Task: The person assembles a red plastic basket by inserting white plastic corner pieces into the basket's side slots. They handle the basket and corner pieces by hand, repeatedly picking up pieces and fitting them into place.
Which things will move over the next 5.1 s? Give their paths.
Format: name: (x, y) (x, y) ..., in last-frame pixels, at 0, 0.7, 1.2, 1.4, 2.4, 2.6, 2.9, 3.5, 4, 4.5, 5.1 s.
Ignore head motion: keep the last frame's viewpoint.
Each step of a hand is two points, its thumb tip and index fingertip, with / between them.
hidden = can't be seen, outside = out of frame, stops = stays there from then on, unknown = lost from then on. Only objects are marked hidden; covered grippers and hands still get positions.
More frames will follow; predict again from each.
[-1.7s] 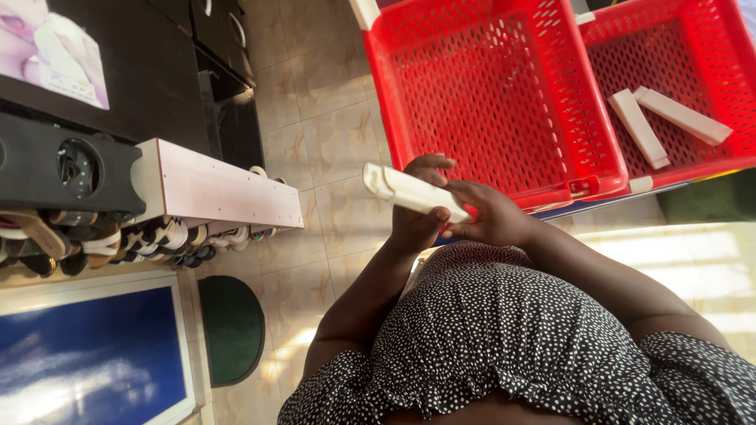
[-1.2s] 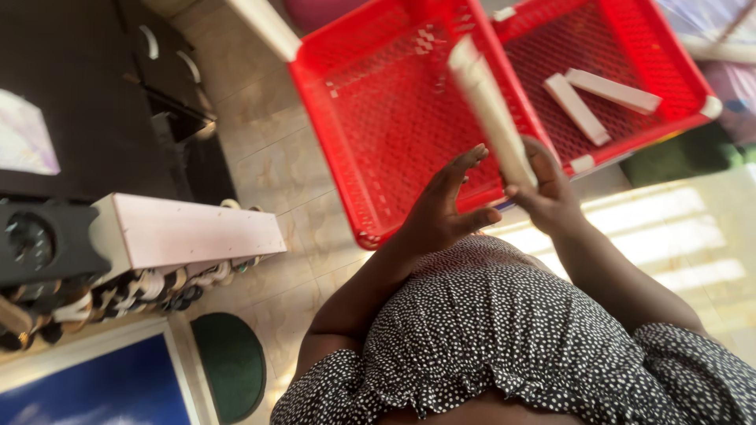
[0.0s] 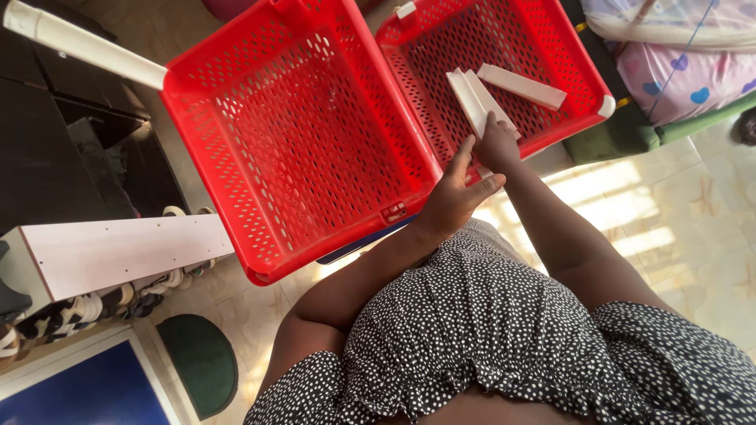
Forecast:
red two-tier plastic basket rack: (301, 136) (301, 136) (301, 136) (318, 141) (277, 144) (253, 141) (254, 139) (268, 135) (257, 141) (261, 141) (283, 134)
white plastic corner post: (85, 45) (85, 45) (85, 45) (85, 45) (4, 152) outside (20, 205) (61, 227) (137, 294) (243, 279) (321, 245)
left hand: (501, 178)/(473, 138) (448, 233)/(458, 182) (309, 259)/(297, 236) (259, 211)/(207, 197) (270, 226)/(255, 205) (282, 218)/(256, 203) (297, 212)/(271, 204) (302, 215)/(284, 207) (197, 260)/(160, 247) (282, 284)/(260, 275) (315, 269)/(301, 249)
right hand: (473, 141)/(495, 112) (477, 120)/(483, 98) (378, 229)/(365, 197) (369, 247)/(354, 214) (363, 210)/(359, 162) (343, 255)/(342, 183) (325, 233)/(319, 204) (362, 192)/(362, 142) (385, 143)/(358, 97) (358, 58)/(337, 40) (347, 6)/outside

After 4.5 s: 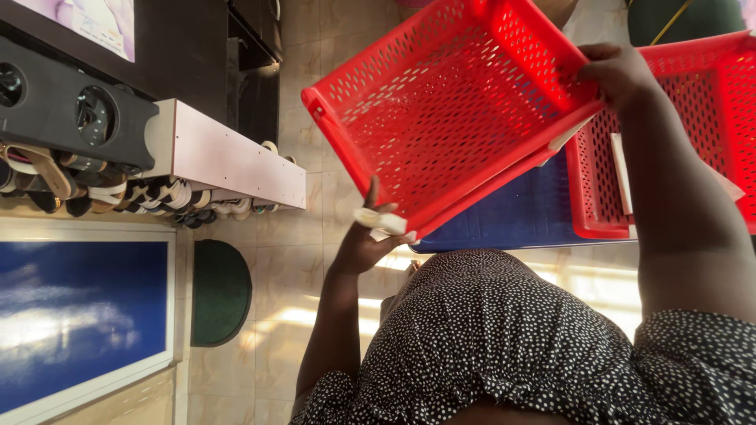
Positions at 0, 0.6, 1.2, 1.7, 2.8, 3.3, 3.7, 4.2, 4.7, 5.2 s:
red two-tier plastic basket rack: (446, 112) (463, 115) (479, 121) (462, 135) (469, 149) stops
white plastic corner post: (380, 221) (454, 225) (486, 235) (594, 218) (621, 222) (638, 223) (637, 228) (635, 231) (631, 234) (642, 234)
left hand: (410, 242)/(400, 224) (454, 243)/(450, 219) (474, 257)/(466, 227) (548, 244)/(536, 229) (560, 240)/(555, 229) (568, 240)/(554, 232) (569, 243)/(555, 233) (565, 240)/(554, 235) (567, 245)/(550, 238) (570, 246)/(552, 233)
right hand: (579, 78)/(564, 55) (583, 31)/(597, 10) (511, 185)/(543, 150) (551, 159)/(548, 122) (565, 220)/(591, 213) (578, 215)/(601, 210) (580, 216)/(599, 214) (579, 217)/(599, 215) (575, 219)/(595, 216) (583, 218)/(607, 213)

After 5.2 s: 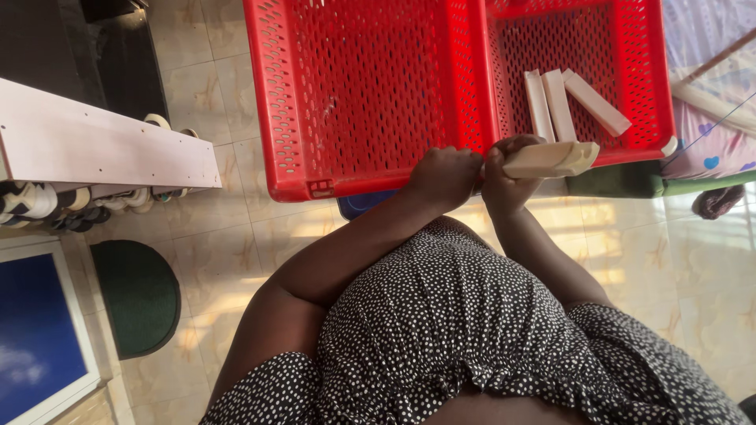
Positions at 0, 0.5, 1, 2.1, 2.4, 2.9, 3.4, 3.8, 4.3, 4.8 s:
red two-tier plastic basket rack: (372, 85) (371, 83) (374, 82) (354, 67) (356, 67) (352, 52) (366, 52) stops
white plastic corner post: (548, 161) (577, 180) (558, 95) (505, 112) (515, 104) (524, 116) stops
white plastic corner post: hidden hidden hidden hidden hidden (330, 183) (326, 184) (323, 185) (298, 175) (289, 183)
left hand: (486, 183)/(468, 173) (484, 190)/(463, 167) (494, 184)/(473, 153) (497, 178)/(493, 146) (502, 181)/(498, 144) (490, 131)/(455, 77) (411, 175)/(409, 145) (407, 168)/(402, 161) (383, 156)/(385, 139) (417, 142)/(410, 111)
right hand: (495, 152)/(516, 144) (506, 150)/(532, 144) (545, 137)/(553, 93) (498, 129)/(507, 116) (489, 125)/(516, 102) (456, 128)/(470, 90) (460, 135)/(469, 101) (440, 167)/(445, 155) (443, 155)/(451, 140) (451, 155)/(467, 148)

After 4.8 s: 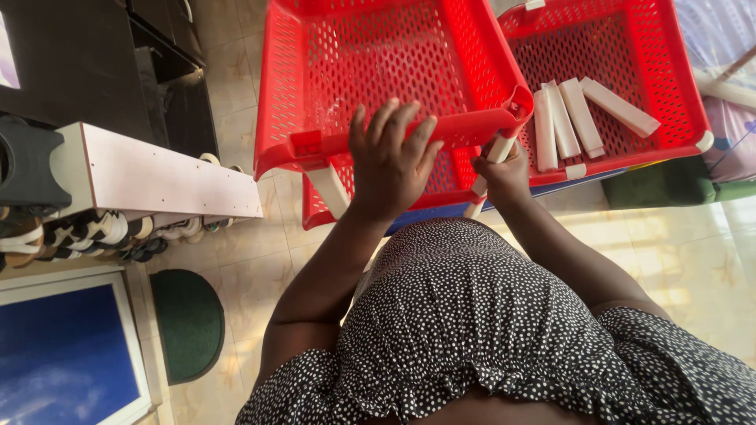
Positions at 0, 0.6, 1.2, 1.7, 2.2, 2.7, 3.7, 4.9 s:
red two-tier plastic basket rack: (390, 77) (418, 76) (415, 79) (414, 92) (412, 97) (418, 99) (448, 66) (441, 96)
white plastic corner post: (328, 191) (364, 178) (369, 182) hidden hidden hidden (389, 108) (432, 138)
left hand: (438, 144)/(430, 116) (483, 172)/(477, 129) (510, 181)/(531, 123) (517, 184)/(537, 142) (517, 195)/(533, 147) (396, 200)/(385, 206) (397, 121)/(390, 96) (440, 173)/(430, 133)
right hand: (474, 162)/(488, 154) (484, 164)/(490, 152) (484, 169)/(498, 148) (481, 179)/(493, 155) (481, 183)/(490, 166) (476, 184)/(482, 173) outside unknown

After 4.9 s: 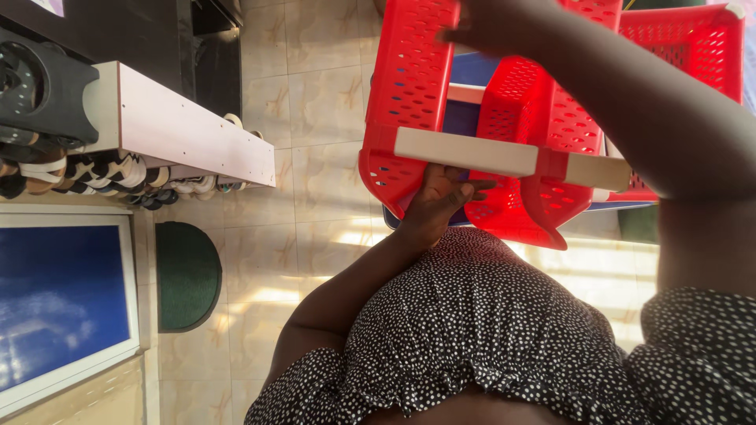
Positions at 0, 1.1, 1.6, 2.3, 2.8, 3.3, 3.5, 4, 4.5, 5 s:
red two-tier plastic basket rack: (484, 112) (476, 103) (469, 106) (467, 106) (468, 103) (479, 99) (485, 97) (520, 95) (530, 113) (530, 112)
left hand: (469, 189)/(465, 147) (434, 187)/(425, 106) (430, 173)/(406, 83) (430, 178)/(415, 104) (419, 184)/(402, 83) (425, 166)/(413, 118) (421, 162)/(410, 117) (501, 185)/(514, 132) (516, 163)/(517, 142) (519, 176)/(516, 171)

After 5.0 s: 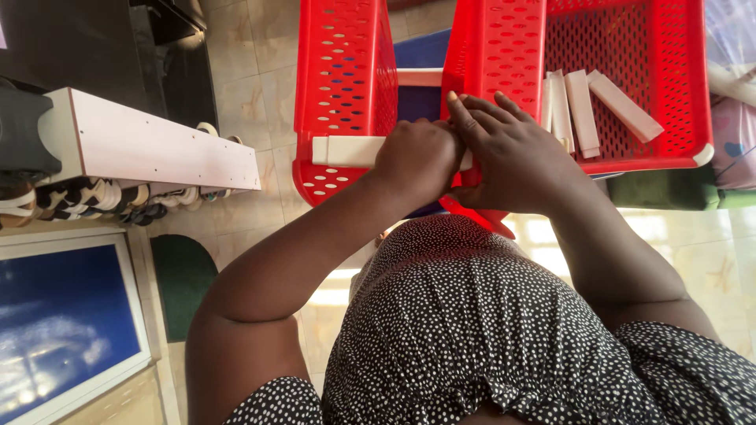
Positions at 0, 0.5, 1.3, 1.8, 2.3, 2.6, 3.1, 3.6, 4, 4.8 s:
red two-tier plastic basket rack: (419, 100) (419, 95) (421, 97) (367, 27) stops
white plastic corner post: (390, 152) (391, 151) (383, 156) (430, 154) (548, 94) (578, 95) (594, 150) (528, 123) (522, 98) (507, 64)
left hand: (453, 161)/(449, 155) (453, 152)/(450, 142) (444, 170)/(440, 142) (497, 168)/(504, 129) (473, 161)/(476, 104) (482, 205)/(497, 148) (500, 244)/(525, 198) (530, 223)/(540, 176) (549, 214)/(547, 169) (486, 135)/(460, 65)
right hand: (450, 201)/(456, 90) (455, 197)/(461, 87) (454, 194)/(462, 85) (504, 210)/(530, 127) (608, 156)/(637, 126) (642, 172)/(636, 151) (587, 221)/(583, 202) (531, 151)/(531, 146) (521, 120)/(528, 115) (530, 115)/(523, 82)

